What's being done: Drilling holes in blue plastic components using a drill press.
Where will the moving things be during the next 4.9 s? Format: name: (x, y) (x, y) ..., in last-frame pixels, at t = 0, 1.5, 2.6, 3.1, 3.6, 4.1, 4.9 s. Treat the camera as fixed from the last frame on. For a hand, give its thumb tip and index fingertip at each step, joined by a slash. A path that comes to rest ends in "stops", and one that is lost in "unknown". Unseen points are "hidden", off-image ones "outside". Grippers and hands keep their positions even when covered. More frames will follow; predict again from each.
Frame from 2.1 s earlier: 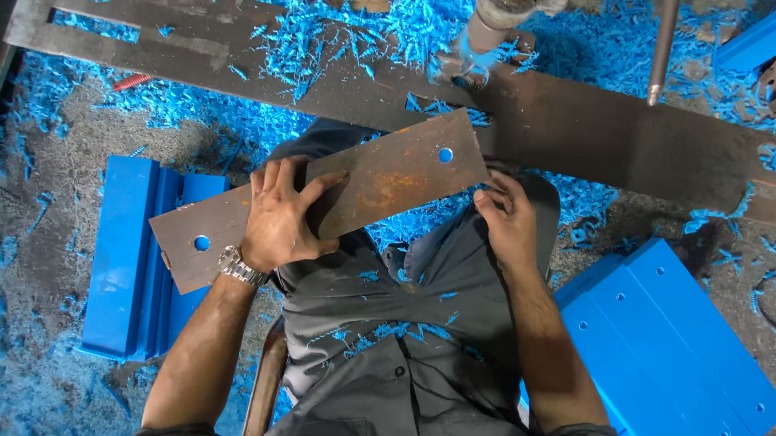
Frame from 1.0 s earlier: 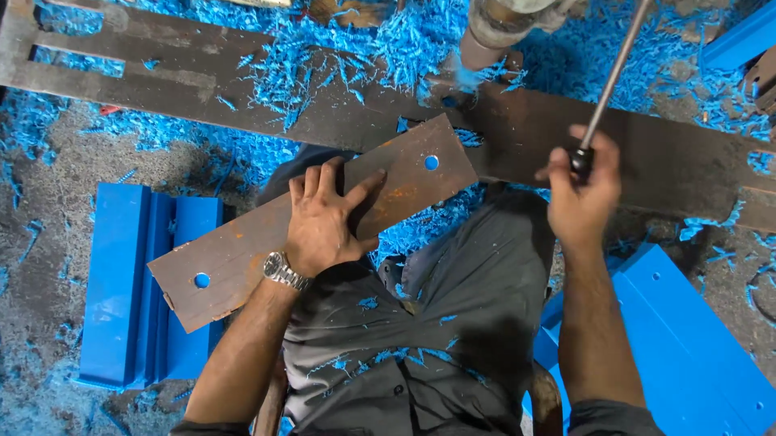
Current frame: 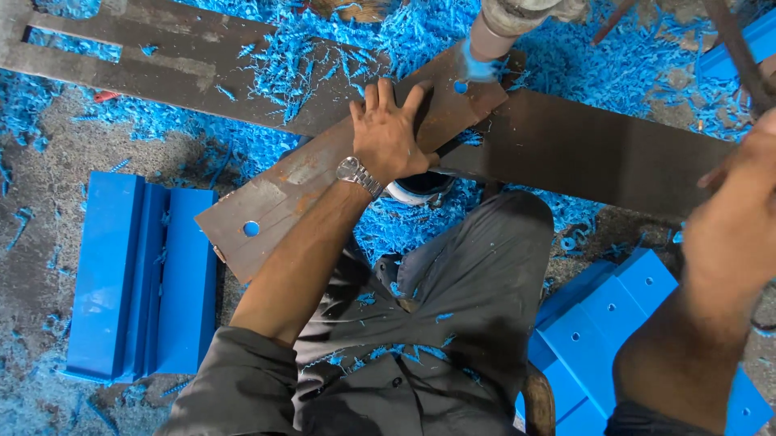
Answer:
drill press feed handle with black knob: (734, 48) (612, 73) (609, 68) (619, 61) (611, 49) (611, 33) (618, 8)
right hand: (753, 143)/(766, 122) (558, 129)/(573, 138) (552, 119)/(575, 118) (554, 108)/(579, 109) (553, 89)/(580, 88) (556, 70)/(586, 65) (558, 40)/(606, 14)

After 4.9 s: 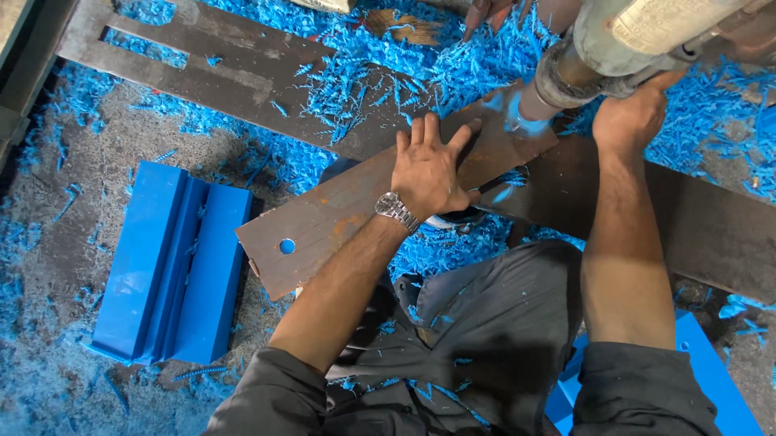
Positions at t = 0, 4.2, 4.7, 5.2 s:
rusty metal drilling jig holding a blue plastic piece: (398, 188) (386, 203) (388, 185) (389, 187)

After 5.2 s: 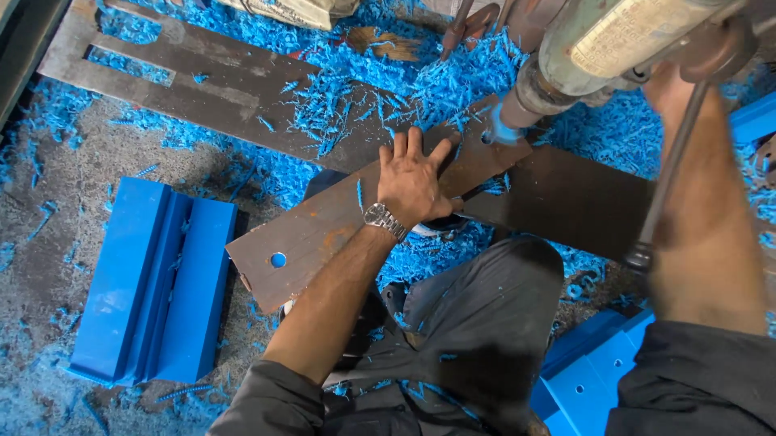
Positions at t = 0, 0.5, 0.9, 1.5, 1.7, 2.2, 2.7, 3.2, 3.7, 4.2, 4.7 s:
rusty metal drilling jig holding a blue plastic piece: (380, 202) (371, 218) (340, 284) (349, 296) (350, 294) (357, 297) (358, 335) (327, 340) (325, 299) (338, 294) (547, 276)
left hand: (458, 210)/(452, 139) (447, 228)/(451, 156) (405, 323)/(431, 256) (405, 348)/(439, 291) (405, 350)/(438, 293) (399, 356)/(436, 303) (416, 435)/(475, 396) (402, 413)/(452, 365) (420, 369)/(467, 328) (370, 386)/(368, 367) (376, 323)/(363, 266)

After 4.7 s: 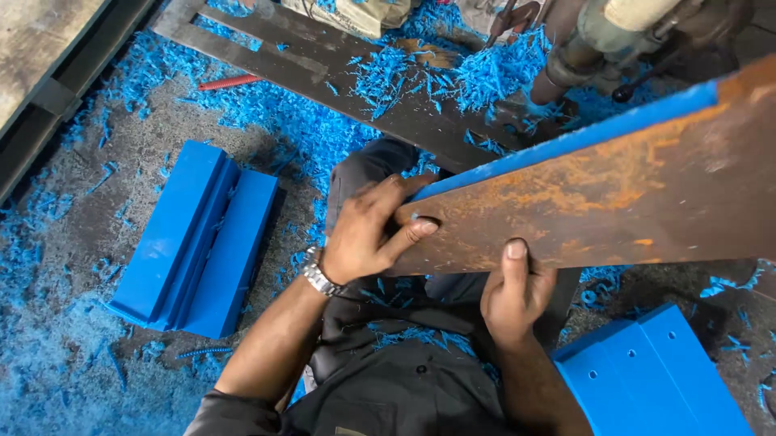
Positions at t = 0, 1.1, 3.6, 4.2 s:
rusty metal drilling jig holding a blue plastic piece: (588, 200) (384, 215) (417, 188) (416, 190)
drill press feed handle with black knob: (649, 75) (649, 75) (700, 117) (708, 166)
left hand: (432, 228)/(427, 179) (444, 227)/(439, 169) (484, 204)/(490, 139) (490, 202)/(485, 135)
right hand: (513, 251)/(533, 221) (406, 235)/(406, 223) outside (643, 232)/(690, 217)

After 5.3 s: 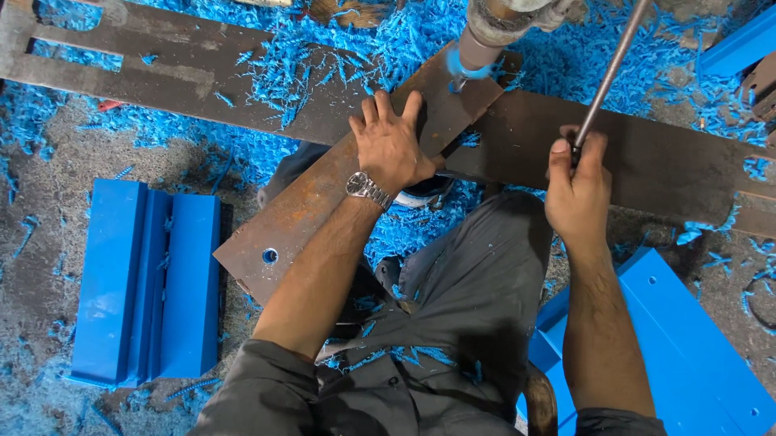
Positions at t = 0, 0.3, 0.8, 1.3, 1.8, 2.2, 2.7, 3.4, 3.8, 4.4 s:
drill press feed handle with black knob: (610, 75) (605, 72) (609, 67) (604, 65) (604, 58) (603, 53) (603, 46) (600, 29) (608, 8) outside
right hand: (557, 140)/(568, 132) (548, 132)/(558, 131) (549, 126)/(568, 125) (546, 119)/(568, 119) (544, 113)/(567, 108) (546, 103)/(571, 101) (544, 92)/(573, 93) (546, 63)/(587, 59) (551, 47)/(600, 35) (550, 24)/outside

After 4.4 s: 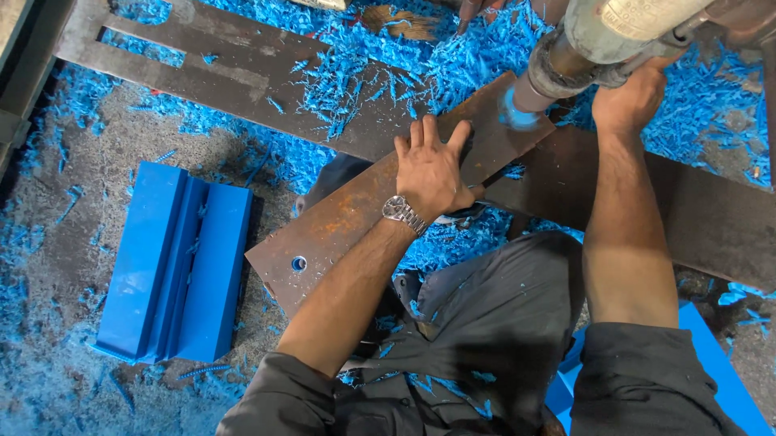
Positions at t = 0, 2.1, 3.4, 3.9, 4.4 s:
rusty metal drilling jig holding a blue plastic piece: (400, 194) (397, 186) (392, 188) (385, 182) (386, 170)
drill press feed handle with black knob: (703, 36) (753, 37) (758, 31) outside (774, 33)
left hand: (477, 195)/(464, 121) (479, 185)/(465, 111) (480, 184)/(465, 113) (473, 182)/(470, 102) (472, 178)/(467, 100)
right hand: (615, 68)/(659, 48) outside (461, 228)/(455, 228) (447, 204)/(441, 215) (456, 189)/(445, 211)

